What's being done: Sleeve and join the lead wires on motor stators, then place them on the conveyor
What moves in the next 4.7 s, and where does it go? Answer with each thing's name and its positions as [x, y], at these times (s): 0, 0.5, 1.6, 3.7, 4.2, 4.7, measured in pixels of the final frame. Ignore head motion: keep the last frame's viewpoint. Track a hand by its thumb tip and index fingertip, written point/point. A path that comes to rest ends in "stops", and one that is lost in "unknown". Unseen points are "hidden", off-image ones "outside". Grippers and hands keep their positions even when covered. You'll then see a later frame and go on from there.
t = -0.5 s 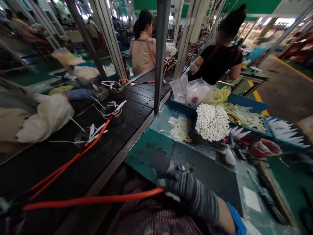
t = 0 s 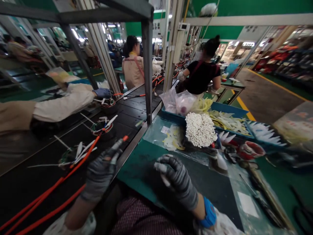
left hand: [115, 153]/[120, 146] [101, 128]/[96, 134] [155, 135]/[158, 134] [151, 135]/[154, 135] [155, 135]/[155, 134] [155, 134]/[155, 133]
right hand: [162, 170]/[153, 165] [178, 173]/[170, 167] [183, 167]/[177, 162] unknown

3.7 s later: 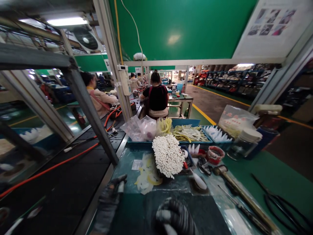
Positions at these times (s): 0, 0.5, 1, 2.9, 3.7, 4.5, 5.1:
left hand: [119, 183]/[125, 179] [122, 182]/[126, 177] [122, 180]/[125, 175] [127, 183]/[129, 180] [128, 184]/[131, 180] [133, 186]/[133, 183] [134, 195]/[129, 194]

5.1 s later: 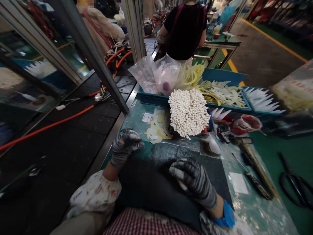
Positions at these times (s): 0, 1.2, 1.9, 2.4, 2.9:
left hand: [143, 143]/[138, 140] [137, 132]/[136, 141] [140, 134]/[137, 139] stops

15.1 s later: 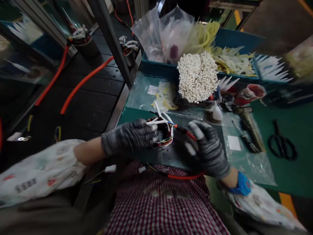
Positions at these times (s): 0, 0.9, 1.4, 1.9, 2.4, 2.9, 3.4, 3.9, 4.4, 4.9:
motor stator with orange cable and white sleeves: [159, 133] [155, 131] [157, 132] [156, 129] [157, 130] [158, 132] [158, 133] [156, 131] [159, 143] [164, 146]
yellow insulation paper piece: hidden hidden hidden hidden hidden [162, 90] [163, 143] hidden hidden hidden
left hand: [148, 137]/[157, 139] [170, 147]/[182, 149] [186, 146]/[192, 134] [182, 152]/[188, 137] unknown
right hand: [185, 141]/[184, 125] [175, 134]/[171, 128] [188, 167]/[183, 161] [199, 144]/[200, 143] [183, 136]/[179, 135] [191, 136]/[187, 132] [191, 137]/[185, 132] [152, 139]/[148, 134] [157, 156]/[150, 152] [168, 163]/[162, 159]

